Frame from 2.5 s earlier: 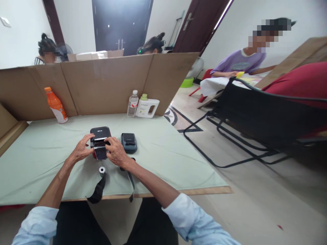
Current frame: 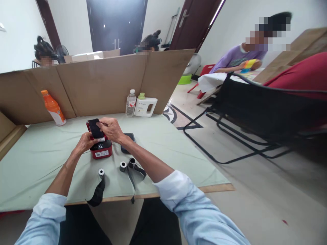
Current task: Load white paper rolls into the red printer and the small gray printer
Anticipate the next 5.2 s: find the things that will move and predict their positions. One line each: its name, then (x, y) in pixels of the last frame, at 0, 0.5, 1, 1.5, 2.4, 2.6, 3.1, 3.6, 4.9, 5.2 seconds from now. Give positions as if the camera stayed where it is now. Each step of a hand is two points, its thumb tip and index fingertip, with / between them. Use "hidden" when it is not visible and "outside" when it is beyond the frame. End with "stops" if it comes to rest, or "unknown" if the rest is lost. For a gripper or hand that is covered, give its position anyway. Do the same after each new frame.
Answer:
paper roll with long dark strip: (96, 134) (93, 134) (112, 147) (144, 158) (136, 168) (136, 163) (134, 162) (130, 165) hidden hidden
paper roll with wide dark strip: (102, 174) (102, 174) (102, 174) hidden hidden hidden hidden (102, 172) (98, 142) (98, 140)
left hand: (100, 140)/(99, 139) (95, 136)/(94, 135) (111, 148)/(118, 149) (141, 157)/(144, 160) (131, 166)/(139, 167) (134, 168)/(142, 160) (118, 167)/(128, 161) (100, 168)/(109, 160) (93, 139)/(96, 135) (92, 139)/(97, 135)
right hand: (97, 123)/(97, 129) (101, 123)/(104, 132) (150, 163)/(151, 168) (170, 183)/(168, 185) (157, 197)/(151, 193) (155, 189)/(148, 174) (136, 170)/(130, 159) (136, 172)/(129, 161) (100, 151)/(100, 140) (103, 147)/(100, 145)

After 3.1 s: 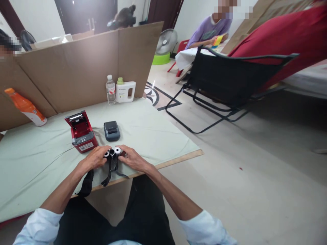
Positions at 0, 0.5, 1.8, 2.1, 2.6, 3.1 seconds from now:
paper roll with wide dark strip: hidden (88, 167) (78, 139) (79, 136) stops
left hand: (103, 158)/(112, 151) (85, 163)/(93, 154) (74, 137)/(76, 132) (75, 136)/(79, 131) (76, 137)/(81, 133) (76, 137)/(81, 135)
right hand: (120, 157)/(113, 149) (120, 160)/(113, 151) (81, 147)/(81, 136) (85, 143)/(82, 141) stops

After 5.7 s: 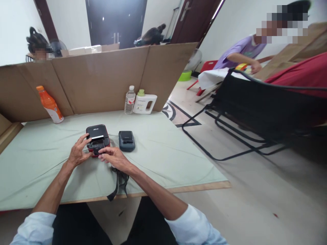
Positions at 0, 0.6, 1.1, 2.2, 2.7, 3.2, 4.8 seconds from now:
red printer with black lid: (98, 138) (96, 140) (97, 140) (98, 139) (84, 139) (57, 151) (58, 153)
paper roll with wide dark strip: (98, 145) (98, 146) (98, 146) (98, 144) (83, 147) (54, 157) (54, 160)
left hand: (92, 151)/(93, 139) (91, 152)/(91, 139) (92, 151)/(92, 138) (96, 152)/(88, 135) (84, 153)/(74, 134) (56, 164)/(45, 148) unknown
right hand: (99, 156)/(98, 154) (105, 148)/(101, 136) (107, 149)/(102, 137) (106, 151)/(104, 135) (92, 154)/(90, 141) unknown

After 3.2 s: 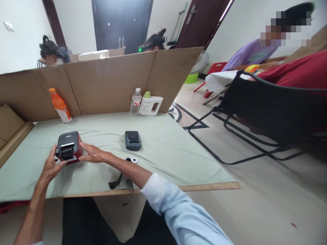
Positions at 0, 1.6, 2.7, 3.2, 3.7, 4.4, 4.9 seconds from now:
small gray printer: (133, 140) (133, 140) (109, 144) stops

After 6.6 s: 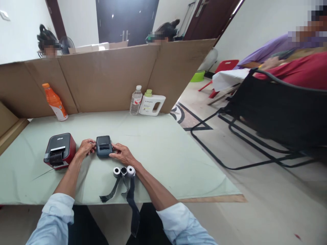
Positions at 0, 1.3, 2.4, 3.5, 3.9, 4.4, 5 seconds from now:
small gray printer: (104, 146) (106, 145) (101, 149) (105, 147) (111, 143) stops
small paper roll with short gray strip: hidden hidden hidden (103, 134) (105, 128) (134, 153) (135, 155)
left hand: (97, 144)/(95, 144) (98, 142)/(99, 134) (100, 139)/(101, 142) (102, 135)/(103, 136) (105, 132)/(106, 132) (130, 153)/(135, 153) (122, 153)/(130, 149)
right hand: (109, 155)/(108, 146) (108, 154)/(107, 145) (104, 141)/(103, 139) (105, 135)/(104, 136) (108, 128)/(107, 131) (145, 159)/(143, 161) (147, 172)/(145, 166)

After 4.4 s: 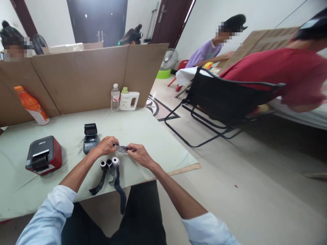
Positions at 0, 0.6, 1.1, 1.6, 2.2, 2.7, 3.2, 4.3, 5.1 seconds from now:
thin dark paper roll: (109, 163) (109, 163) (109, 163) (109, 163) (101, 149) (90, 143) (91, 139) (91, 145) (92, 136)
left hand: (114, 148)/(119, 147) (107, 149)/(113, 144) (103, 164)/(109, 159) (106, 166)/(113, 164) (97, 154)/(103, 146) (84, 144)/(91, 138) (86, 139)/(91, 134) (90, 148)/(89, 139) (89, 136)/(90, 132)
right hand: (127, 151)/(126, 153) (130, 162)/(128, 156) (123, 170)/(120, 167) (122, 167)/(119, 165) (104, 163)/(106, 147) (92, 150)/(92, 148) (93, 144)/(95, 141) (88, 152)/(87, 138) (94, 141)/(94, 131)

